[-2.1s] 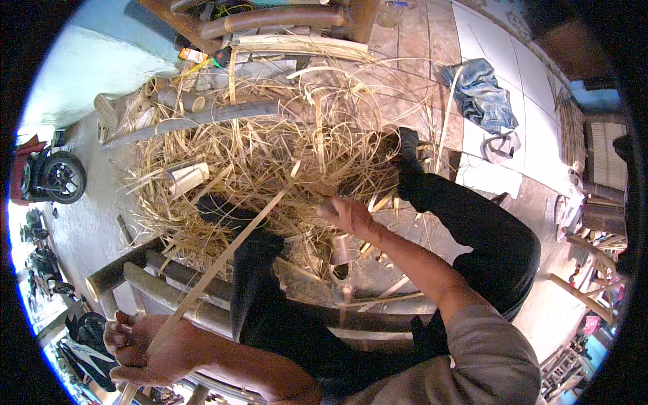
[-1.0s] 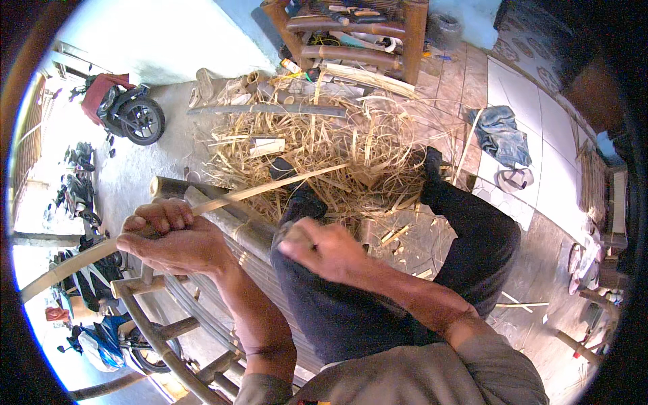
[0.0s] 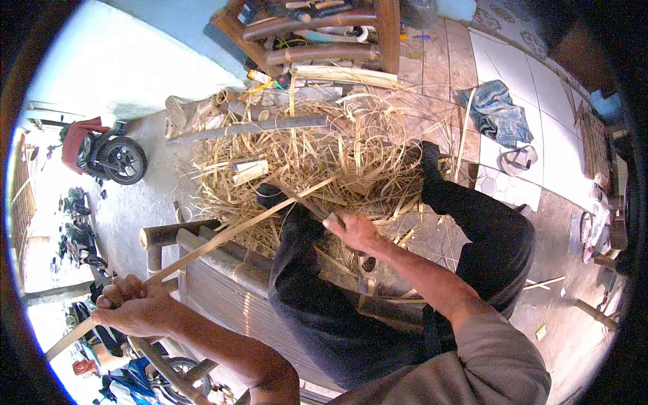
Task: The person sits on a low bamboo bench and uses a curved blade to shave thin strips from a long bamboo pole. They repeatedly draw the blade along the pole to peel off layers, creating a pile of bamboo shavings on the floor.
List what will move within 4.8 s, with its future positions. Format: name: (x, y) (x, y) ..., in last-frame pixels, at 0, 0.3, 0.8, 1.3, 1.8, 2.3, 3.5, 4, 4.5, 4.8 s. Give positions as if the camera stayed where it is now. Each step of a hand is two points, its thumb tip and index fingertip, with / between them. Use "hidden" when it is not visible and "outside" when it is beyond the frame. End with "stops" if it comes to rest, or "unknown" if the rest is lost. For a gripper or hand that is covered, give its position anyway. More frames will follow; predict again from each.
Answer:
long thin bamboo strip: (187, 258) (191, 249) (171, 263) (175, 309) (174, 290) (182, 244) (167, 215) hidden (300, 163) (300, 219)
curved knife with wooden handle: (307, 204) (335, 200) (350, 195) (235, 280) (299, 227) (332, 205) (370, 198) (393, 192) (394, 80) (405, 128)
left hand: (91, 319)/(113, 301) (91, 300)/(113, 297) (95, 311)/(111, 290) (111, 355)/(145, 333) (100, 347)/(134, 323) (83, 294)/(113, 287) (167, 207)/(180, 198) unknown
right hand: (330, 224)/(341, 222) (350, 209)/(362, 210) (357, 204)/(371, 211) (286, 310)/(298, 288) (314, 254)/(330, 245) (336, 219)/(347, 219) (371, 209)/(381, 208) (379, 204)/(389, 186) (439, 153)/(455, 140) (405, 168)/(410, 163)

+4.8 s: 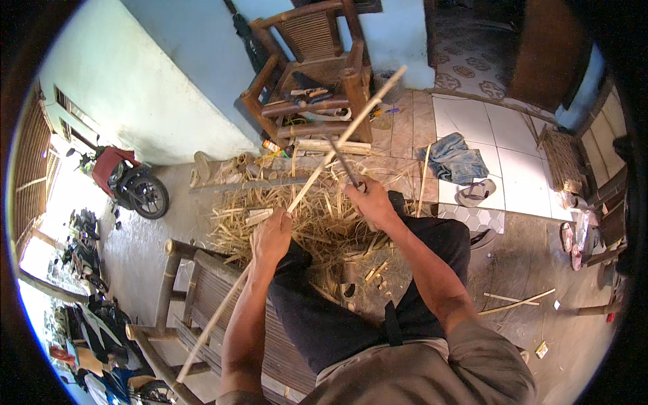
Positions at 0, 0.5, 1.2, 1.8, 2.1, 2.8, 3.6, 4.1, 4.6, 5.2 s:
long thin bamboo strip: (287, 213) (262, 240) (213, 244) (205, 224) (209, 225) (217, 225) (227, 229) (226, 234) (203, 228) (202, 236)
curved knife with wooden handle: (345, 165) (351, 199) (366, 266) (303, 246) (278, 237) (273, 253) (312, 239) (333, 239) (328, 238) (271, 253)
left hand: (289, 214)/(285, 215) (274, 261)/(274, 262) (162, 252)/(182, 244) (181, 225)/(200, 224) (183, 228)/(207, 230) (169, 226)/(193, 233) (158, 225)/(176, 229) (154, 231)/(170, 234) (164, 231)/(183, 229) (176, 238)/(201, 239)
right hand: (345, 185)/(353, 187) (336, 203)/(336, 208) (366, 276)/(374, 279) (315, 263)/(323, 257) (281, 251)/(293, 250) (280, 259)/(292, 258) (319, 250)/(330, 247) (348, 246)/(357, 247) (333, 249)/(346, 250) (278, 268)/(290, 263)

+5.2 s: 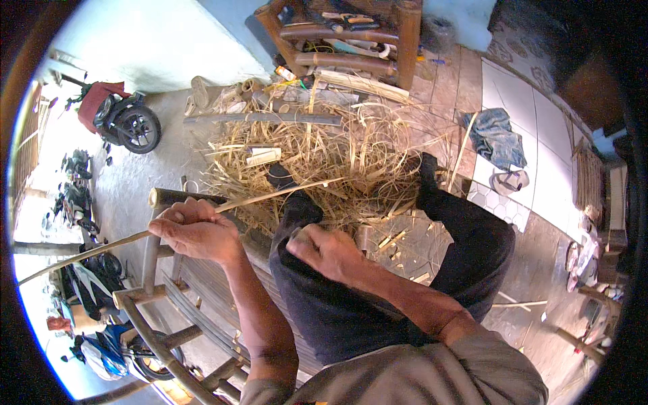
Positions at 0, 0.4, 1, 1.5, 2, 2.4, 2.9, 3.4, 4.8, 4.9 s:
long thin bamboo strip: (187, 220) (209, 205) (218, 199) (215, 201) (182, 220) (189, 237) (198, 230) (204, 219) (210, 201) (201, 206)
curved knife with wooden handle: (283, 229) (302, 200) (332, 201) (366, 201) (328, 214) (260, 203) (289, 202) (303, 203) (233, 214) (243, 212)
left hand: (148, 229)/(186, 222) (138, 225)/(175, 225) (126, 215)/(154, 222) (128, 220)/(155, 219) (119, 218)/(155, 221) (152, 235)/(162, 210) (136, 239)/(154, 212) (123, 240)/(142, 219) (123, 232)/(167, 223) (122, 231)/(165, 227)
right hand: (294, 252)/(307, 242) (320, 225)/(330, 221) (339, 210)/(349, 213) (371, 206)/(381, 211) (332, 222)/(343, 218) (285, 240)/(302, 230) (299, 225)/(312, 221) (304, 230)/(318, 222) (274, 249)/(289, 231) (279, 244)/(293, 229)

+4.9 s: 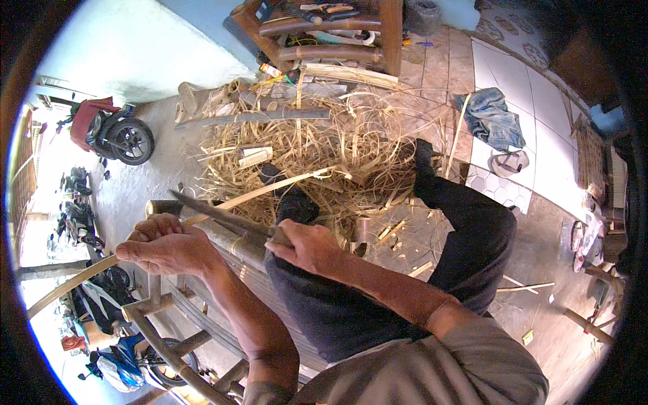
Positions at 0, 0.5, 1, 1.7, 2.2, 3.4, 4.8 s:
long thin bamboo strip: (185, 223) (182, 230) (200, 201) (186, 216) (188, 212) (232, 184) (241, 175)
curved knife with wooden handle: (233, 220) (328, 186) (257, 204) (283, 202) (333, 194) (314, 172) (365, 191)
left hand: (113, 257)/(154, 247) (122, 268)/(156, 245) (140, 227)/(179, 214) (132, 241)/(164, 233) (132, 243)/(163, 227) (197, 189)/(213, 174) (193, 184)/(216, 182)
right hand: (272, 248)/(285, 232) (339, 204)/(350, 206) (292, 235)/(305, 224) (310, 223)/(321, 211) (346, 208)/(358, 204) (319, 201)/(332, 194) (368, 202)/(378, 205)

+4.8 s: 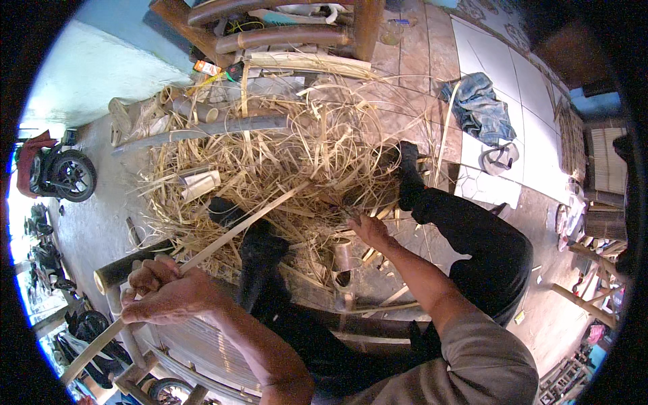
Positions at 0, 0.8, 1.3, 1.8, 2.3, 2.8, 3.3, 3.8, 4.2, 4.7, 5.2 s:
long thin bamboo strip: (180, 270) (170, 280) (170, 278) (173, 275) (172, 272) (174, 271) (173, 271) (175, 270) (183, 268) (179, 272) (177, 267)
curved knife with wooden handle: (339, 208) (298, 212) (334, 195) (280, 245) (271, 230) (300, 212) (331, 203) (335, 212) (236, 255) (290, 225) (271, 224)
left hand: (124, 317)/(151, 289) (123, 321)/(156, 298) (122, 320)/(152, 291) (131, 316)/(164, 291) (127, 315)/(157, 293) (125, 317)/(155, 296) (124, 311)/(155, 291) (124, 310)/(156, 287) (132, 311)/(165, 286) stops
right hand: (345, 221)/(356, 221) (310, 231)/(322, 226) (349, 214)/(363, 216) (298, 261)/(315, 250) (310, 246)/(322, 237) (316, 228)/(331, 224) (336, 215)/(351, 214) (348, 212)/(362, 215) (282, 269)/(296, 255) (303, 238)/(323, 223) (308, 232)/(323, 221)

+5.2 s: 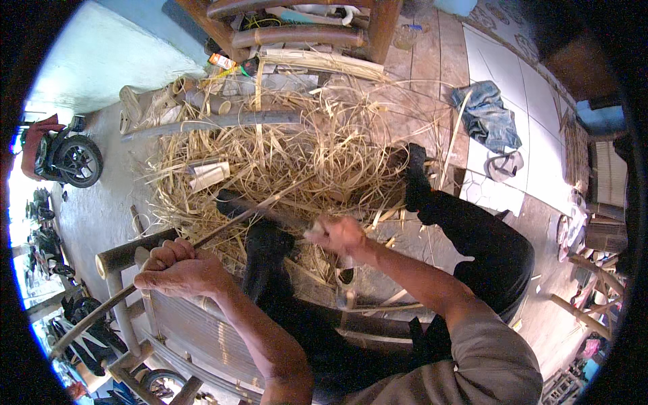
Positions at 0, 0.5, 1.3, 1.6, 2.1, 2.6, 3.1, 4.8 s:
long thin bamboo strip: (185, 251) (184, 256) (182, 325) (204, 331) (236, 353) (263, 348) (263, 340) (173, 281)
curved knife with wooden handle: (278, 217) (338, 202) (348, 220) (348, 220) (348, 220) (348, 220) (348, 220) (329, 208)
left hand: (133, 289)/(168, 273) (136, 290)/(168, 272) (123, 332)/(130, 306) (242, 364)/(255, 337) (275, 375)/(297, 365) (289, 363)/(302, 346) (288, 363)/(300, 345) (125, 311)/(163, 286)
right hand: (316, 226)/(330, 217) (350, 213)/(363, 210) (328, 319)/(341, 305) (335, 350)/(339, 340) (330, 368)/(322, 350) (355, 335)/(357, 328) (358, 369)/(357, 363) (347, 257)/(353, 241)

